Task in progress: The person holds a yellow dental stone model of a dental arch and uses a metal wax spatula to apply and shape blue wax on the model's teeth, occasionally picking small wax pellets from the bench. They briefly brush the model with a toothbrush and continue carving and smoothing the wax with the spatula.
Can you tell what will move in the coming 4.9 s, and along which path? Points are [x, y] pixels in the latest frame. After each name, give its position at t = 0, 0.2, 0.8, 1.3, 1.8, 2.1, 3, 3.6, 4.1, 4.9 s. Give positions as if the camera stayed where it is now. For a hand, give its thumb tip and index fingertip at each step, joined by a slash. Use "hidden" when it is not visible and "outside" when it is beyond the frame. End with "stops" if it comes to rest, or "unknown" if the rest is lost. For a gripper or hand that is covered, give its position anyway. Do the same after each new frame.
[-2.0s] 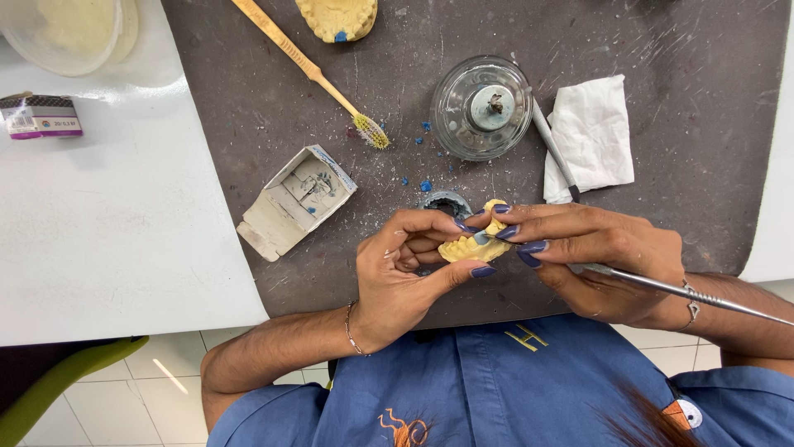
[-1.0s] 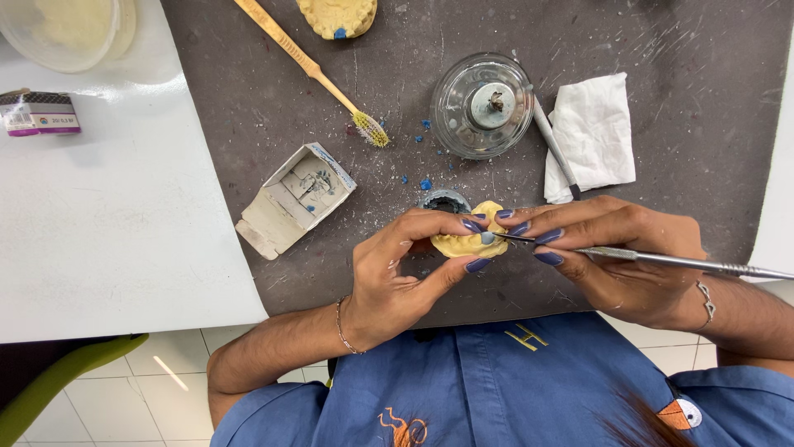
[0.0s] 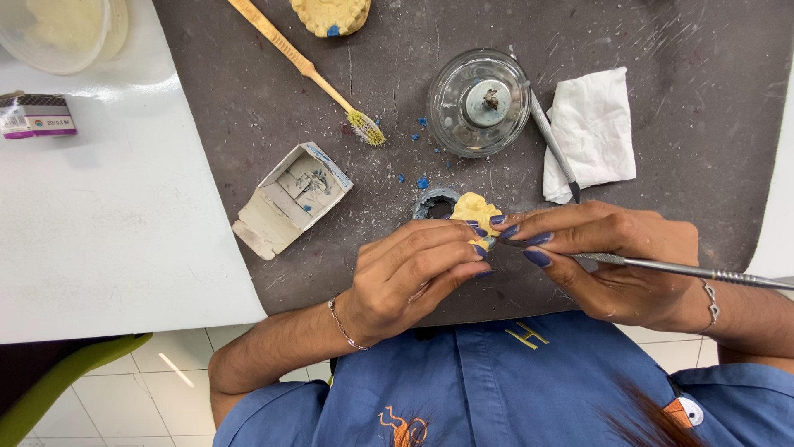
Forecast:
yellow dental model with gray-blue wax tooth: [474, 220] [474, 221] [477, 255] [484, 273] [485, 276] [485, 274] [485, 275] [483, 273] [481, 270] [493, 279]
metal wax spatula: [651, 264] [654, 260] [660, 267] [658, 287] [657, 281] [658, 273] [657, 272] [659, 279] [659, 273] [652, 258]
left hand: [483, 272]/[468, 248] [481, 270]/[466, 245] [482, 292]/[482, 208] [484, 313]/[493, 233] [486, 315]/[496, 235] [486, 312]/[496, 232] [486, 313]/[496, 235] [487, 311]/[494, 234] [486, 308]/[488, 228] [483, 310]/[498, 237]
right hand: [537, 254]/[551, 241] [544, 251]/[559, 234] [552, 265]/[571, 250] [559, 310]/[574, 295] [558, 298]/[576, 285] [554, 292]/[570, 278] [555, 291]/[567, 274] [564, 294]/[576, 277] [558, 283]/[568, 266] [565, 286]/[557, 282]

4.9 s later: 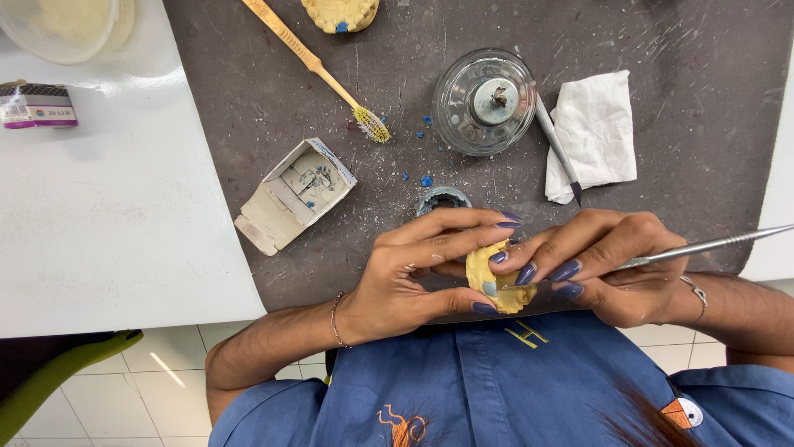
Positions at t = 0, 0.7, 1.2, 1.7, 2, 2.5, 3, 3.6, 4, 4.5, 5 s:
yellow dental model with gray-blue wax tooth: [495, 277] [497, 282] [497, 281] [496, 279] [497, 277] [495, 279] [457, 258] [451, 248] [464, 253] [472, 255] [485, 281]
metal wax spatula: [654, 257] [651, 266] [650, 271] [643, 267] [644, 265] [643, 266] [657, 218] [480, 173] stops
bamboo toothbrush: [314, 65] [314, 65] [314, 65] [314, 65] [314, 65] [314, 65] [314, 65] [314, 65] [314, 65] [305, 72] [413, 286]
left hand: [485, 308]/[500, 235] [484, 317]/[498, 245] [483, 316]/[499, 245] [484, 312]/[497, 240] [482, 310]/[498, 239] [484, 312]/[497, 241] [448, 275]/[457, 197] [453, 262]/[449, 194] [472, 277]/[446, 165] [302, 76]/[324, 51] [366, 285]/[392, 265]
right hand: [566, 285]/[558, 281] [552, 298]/[552, 292] [552, 305]/[562, 289] [548, 298]/[550, 285] [552, 298]/[556, 282] [549, 296]/[555, 283] [551, 251]/[541, 224] [491, 298]/[489, 199] [474, 291]/[457, 224] [475, 295]/[443, 219] [506, 327]/[434, 251]

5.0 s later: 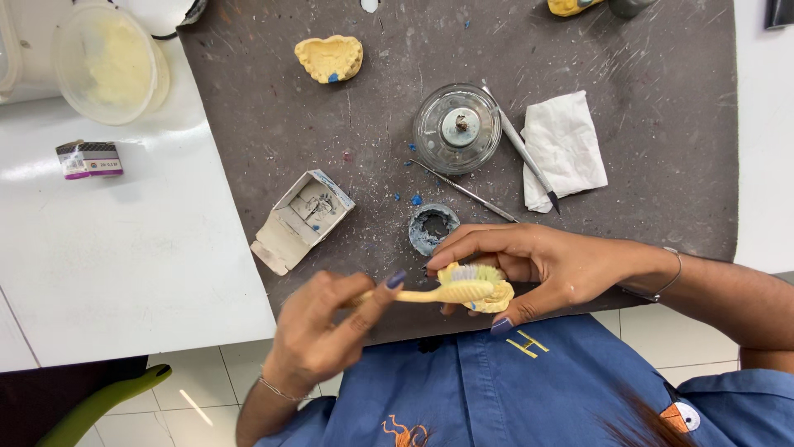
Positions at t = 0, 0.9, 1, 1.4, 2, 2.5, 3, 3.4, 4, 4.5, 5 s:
yellow dental model with gray-blue wax tooth: [479, 289] [485, 278] [488, 283] [486, 286] [498, 291] [506, 301] [499, 258] [471, 257] [479, 265] [479, 266] [479, 281]
bamboo toothbrush: [409, 296] [409, 284] [400, 290] [401, 286] [448, 342] [399, 280] [395, 280] [388, 276] [387, 280] [393, 296] [386, 288]
left hand: [371, 300]/[391, 279] [377, 311]/[404, 280] [371, 312]/[397, 280] [369, 304]/[397, 274] [403, 337]/[429, 322] [378, 301]/[400, 276] [379, 292]/[388, 263] [372, 291]/[383, 262] [349, 290]/[375, 271] [350, 294]/[375, 275] [363, 287]/[383, 272]
right hand: [502, 332]/[430, 264] [508, 319]/[436, 253] [512, 318]/[437, 255] [510, 320]/[439, 260] [549, 322]/[459, 278] [553, 329]/[463, 286] [501, 309]/[461, 240] [494, 262]/[448, 225] [503, 268]/[457, 233] [503, 270]/[457, 218] [505, 281]/[457, 218]

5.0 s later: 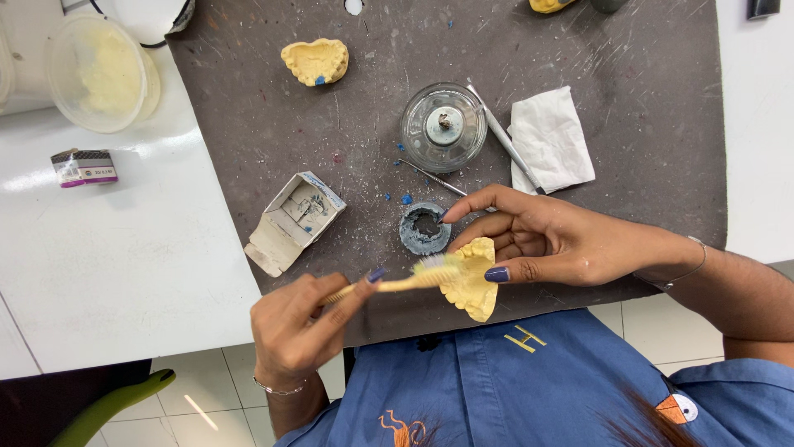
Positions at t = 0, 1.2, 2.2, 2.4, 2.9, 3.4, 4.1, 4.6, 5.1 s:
yellow dental model with gray-blue wax tooth: [471, 278] [462, 257] [460, 248] [467, 231] [477, 247] [487, 243] [492, 240] [502, 229] [450, 278]
bamboo toothbrush: [378, 287] [344, 259] [409, 280] [362, 271] [403, 291] [433, 295] [436, 292] [365, 210] [359, 212]
left hand: [358, 286]/[377, 272] [332, 272]/[345, 251] [364, 283]/[385, 263] [350, 276]/[360, 261] [387, 290]/[401, 276] [403, 302]/[425, 287] [411, 300]/[427, 284] [360, 254]/[348, 213] [458, 290]/[437, 240]
right hand: [497, 277]/[449, 216] [491, 276]/[446, 209] [492, 270]/[476, 203] [489, 254]/[496, 207] [500, 255]/[509, 232] [503, 257]/[532, 230] [509, 258]/[547, 228] [509, 231]/[567, 207] [466, 287]/[464, 251]

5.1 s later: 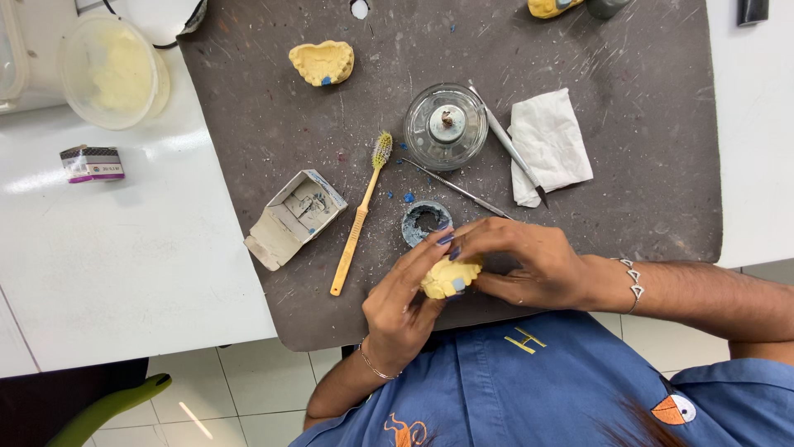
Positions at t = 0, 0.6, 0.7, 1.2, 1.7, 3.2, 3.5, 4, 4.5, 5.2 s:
yellow dental model with gray-blue wax tooth: [450, 277] [407, 245] [414, 253] [435, 222] [441, 229] [457, 246] [446, 272] [469, 291] [485, 266] [476, 239]
metal wax spatula: [458, 190] [486, 191] [495, 198] [626, 146] [615, 204] [543, 245] [542, 264] [539, 273] [558, 268] [563, 258]
left hand: [458, 289]/[438, 239] [397, 273]/[403, 218] [410, 282]/[412, 229] [451, 248]/[427, 215] [458, 254]/[439, 224] [461, 285]/[457, 235] [440, 261]/[442, 209] [443, 279]/[464, 235] [463, 289]/[468, 251] [461, 285]/[457, 255]
right hand: [466, 286]/[464, 249] [509, 213]/[523, 198] [522, 226]/[536, 206] [559, 198]/[556, 169] [546, 228]/[573, 198] [509, 252]/[531, 240] [495, 298]/[534, 269] [505, 299]/[539, 279] [518, 275]/[547, 268] [524, 275]/[556, 268]

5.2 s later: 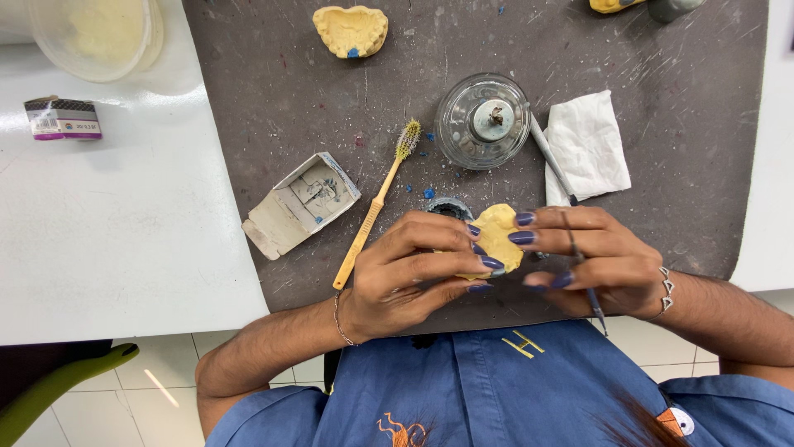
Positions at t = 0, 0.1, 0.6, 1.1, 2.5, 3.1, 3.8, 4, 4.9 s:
yellow dental model with gray-blue wax tooth: [491, 242] [486, 250] [448, 235] [468, 245] [472, 273] [472, 274] [469, 280] [471, 281] [464, 259]
metal wax spatula: [584, 273] [616, 269] [648, 219] [695, 228] [639, 267] [647, 308] [644, 302] [644, 298] [656, 238]
left hand: [474, 290]/[475, 260] [467, 285]/[466, 245] [424, 208]/[465, 193] [469, 285]/[477, 194] [492, 317]/[475, 289] [468, 306]/[485, 328] [474, 306]/[499, 338] [476, 307]/[500, 339] [473, 289]/[451, 221]
right hand: [533, 282]/[570, 280] [560, 272]/[596, 263] [601, 237]/[634, 164] [679, 237]/[650, 215] [557, 272]/[563, 262] [557, 306]/[580, 285] [554, 299]/[593, 276] [555, 301]/[591, 277] [638, 257]/[631, 232]

